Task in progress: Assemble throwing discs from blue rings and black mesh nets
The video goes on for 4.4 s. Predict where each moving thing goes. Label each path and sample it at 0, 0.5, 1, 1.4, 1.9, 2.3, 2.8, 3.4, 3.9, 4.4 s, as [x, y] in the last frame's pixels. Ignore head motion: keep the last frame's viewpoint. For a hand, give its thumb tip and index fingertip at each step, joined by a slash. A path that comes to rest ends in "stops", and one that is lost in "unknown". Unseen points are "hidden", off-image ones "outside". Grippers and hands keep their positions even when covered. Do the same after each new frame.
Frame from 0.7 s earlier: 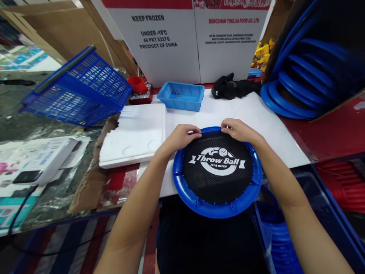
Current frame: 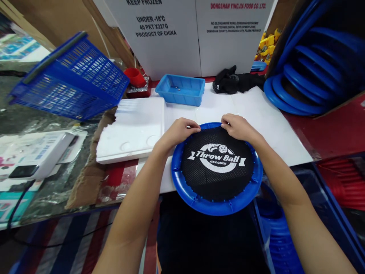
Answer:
left hand: [200, 130]/[201, 131] [201, 130]/[202, 130] [200, 130]/[202, 131] [199, 129]/[201, 129] [210, 138]/[209, 136] [204, 129]/[206, 130] [203, 128]/[204, 129] [205, 127]/[206, 126] [203, 129]/[207, 130] [198, 123]/[201, 126]
right hand: [223, 125]/[224, 127] [223, 125]/[223, 129] [221, 124]/[222, 126] [222, 126]/[222, 126] [218, 132]/[211, 132] [213, 132]/[212, 132] [212, 126]/[212, 128] [214, 128]/[212, 128] stops

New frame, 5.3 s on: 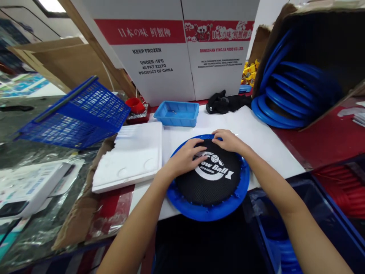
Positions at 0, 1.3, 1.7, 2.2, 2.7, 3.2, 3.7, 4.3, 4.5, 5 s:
blue ring with black mesh net: [208, 177] [209, 171] [214, 143] [200, 117] [201, 108] [199, 107] [198, 105] [199, 112] [206, 135] [213, 149]
left hand: [207, 158]/[209, 149] [213, 163]/[213, 147] [195, 139]/[178, 123] [181, 132]/[158, 124] [182, 132]/[160, 124] [183, 133]/[165, 123] [181, 132]/[165, 123] [184, 135]/[179, 125] [188, 139]/[187, 133] [195, 140]/[188, 135]
right hand: [213, 140]/[213, 144] [219, 149]/[219, 128] [232, 123]/[235, 119] [225, 126]/[238, 108] [227, 121]/[242, 99] [227, 122]/[234, 108] [233, 120]/[234, 117] [237, 120]/[234, 119] [241, 116]/[240, 116] [264, 121]/[273, 112]

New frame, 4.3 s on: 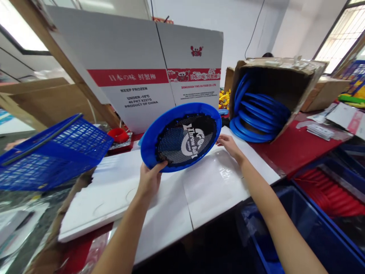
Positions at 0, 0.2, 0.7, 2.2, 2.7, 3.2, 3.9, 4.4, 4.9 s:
blue ring with black mesh net: [182, 138] [191, 157] [198, 170] [207, 170] [206, 168] [204, 165] [184, 155] [182, 175] [192, 177]
blue plastic ring: hidden hidden hidden [260, 109] [257, 105] [209, 155] [196, 133] [182, 165] [190, 172]
left hand: [169, 160]/[163, 152] [173, 163]/[172, 157] [180, 163]/[173, 159] [185, 162]/[182, 157] [184, 162]/[182, 158] [177, 170]/[170, 146] [168, 164]/[170, 153] [169, 193]/[188, 177] [181, 213]/[197, 200]
right hand: [217, 140]/[214, 139] [221, 136]/[220, 136] [241, 138]/[247, 130] [265, 109]/[265, 105] [255, 125]/[255, 114] [219, 179]/[213, 164] [210, 144]/[208, 130] [197, 171]/[186, 154] [205, 204]/[193, 180]

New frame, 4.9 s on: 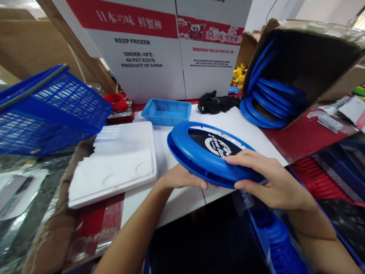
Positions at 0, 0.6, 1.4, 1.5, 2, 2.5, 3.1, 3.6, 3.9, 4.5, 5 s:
blue ring with black mesh net: [217, 156] [215, 157] [213, 157] [214, 156] [216, 156] [221, 153] [226, 138] [203, 122] [190, 107] [193, 104] [193, 100]
blue plastic ring: [218, 151] [216, 153] [214, 154] [215, 153] [216, 153] [222, 151] [226, 138] [203, 122] [190, 107] [193, 104] [193, 100]
left hand: [205, 192]/[217, 180] [215, 188]/[218, 178] [213, 186]/[219, 175] [213, 185]/[220, 172] [215, 185]/[222, 169] [212, 177]/[220, 168] [216, 154]/[213, 156] [198, 141]/[193, 140] [192, 140]/[183, 129] [186, 138]/[177, 131] [185, 137]/[174, 127]
right hand: [236, 185]/[224, 160] [231, 189]/[220, 162] [233, 189]/[219, 164] [235, 185]/[219, 163] [238, 186]/[221, 167] [229, 191]/[218, 167] [213, 176]/[207, 161] [208, 148]/[206, 137] [224, 112]/[224, 108] [230, 118]/[230, 111] [231, 118]/[229, 112]

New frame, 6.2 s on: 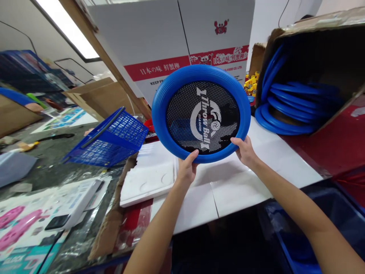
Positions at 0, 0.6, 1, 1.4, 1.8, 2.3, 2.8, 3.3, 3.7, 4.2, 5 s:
blue ring with black mesh net: [201, 113] [199, 114] [199, 115] [198, 115] [200, 116] [206, 119] [209, 121] [216, 123] [216, 123] [214, 135] [215, 149]
blue plastic ring: [201, 113] [199, 114] [199, 115] [198, 115] [200, 116] [206, 119] [209, 121] [216, 123] [216, 123] [214, 135] [215, 152]
left hand: [200, 150]/[191, 140] [195, 149]/[188, 141] [194, 148]/[189, 142] [196, 148]/[190, 141] [197, 149]/[190, 142] [200, 150]/[195, 146] [203, 152]/[197, 145] [205, 155]/[199, 143] [205, 155]/[198, 144] [177, 155]/[174, 163] [212, 174]/[203, 158]
right hand: [230, 138]/[233, 137] [228, 143]/[227, 138] [223, 147]/[222, 141] [223, 145]/[223, 140] [232, 133]/[229, 132] [238, 128]/[236, 126] [250, 121]/[244, 119] [259, 117]/[250, 115] [258, 119]/[253, 116] [261, 127]/[253, 118] [228, 166]/[222, 150]

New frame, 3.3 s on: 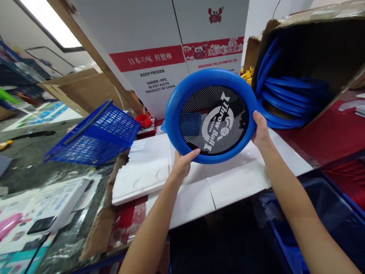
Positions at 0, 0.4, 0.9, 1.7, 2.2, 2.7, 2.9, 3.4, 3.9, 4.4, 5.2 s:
blue ring with black mesh net: [212, 116] [211, 116] [210, 128] [211, 142] [220, 147] [224, 148] [222, 151] [222, 147] [223, 151] [216, 162] [208, 170]
blue plastic ring: [212, 116] [211, 116] [210, 128] [211, 146] [220, 151] [225, 152] [223, 155] [223, 151] [224, 155] [217, 167] [209, 176]
left hand: [201, 149]/[194, 137] [201, 149]/[193, 138] [172, 149]/[169, 157] [208, 167]/[199, 151] [207, 161]/[209, 148] [209, 164]/[203, 144] [215, 169]/[212, 151] [217, 164]/[213, 150] [221, 174]/[219, 150] [210, 185]/[212, 166] [209, 199]/[211, 183]
right hand: [254, 109]/[245, 108] [254, 112]/[248, 109] [256, 119]/[249, 111] [224, 158]/[218, 142] [245, 164]/[238, 148] [245, 163]/[237, 148] [236, 170]/[226, 154] [227, 161]/[220, 148] [245, 163]/[236, 148] [233, 176]/[220, 157] [226, 190]/[211, 178]

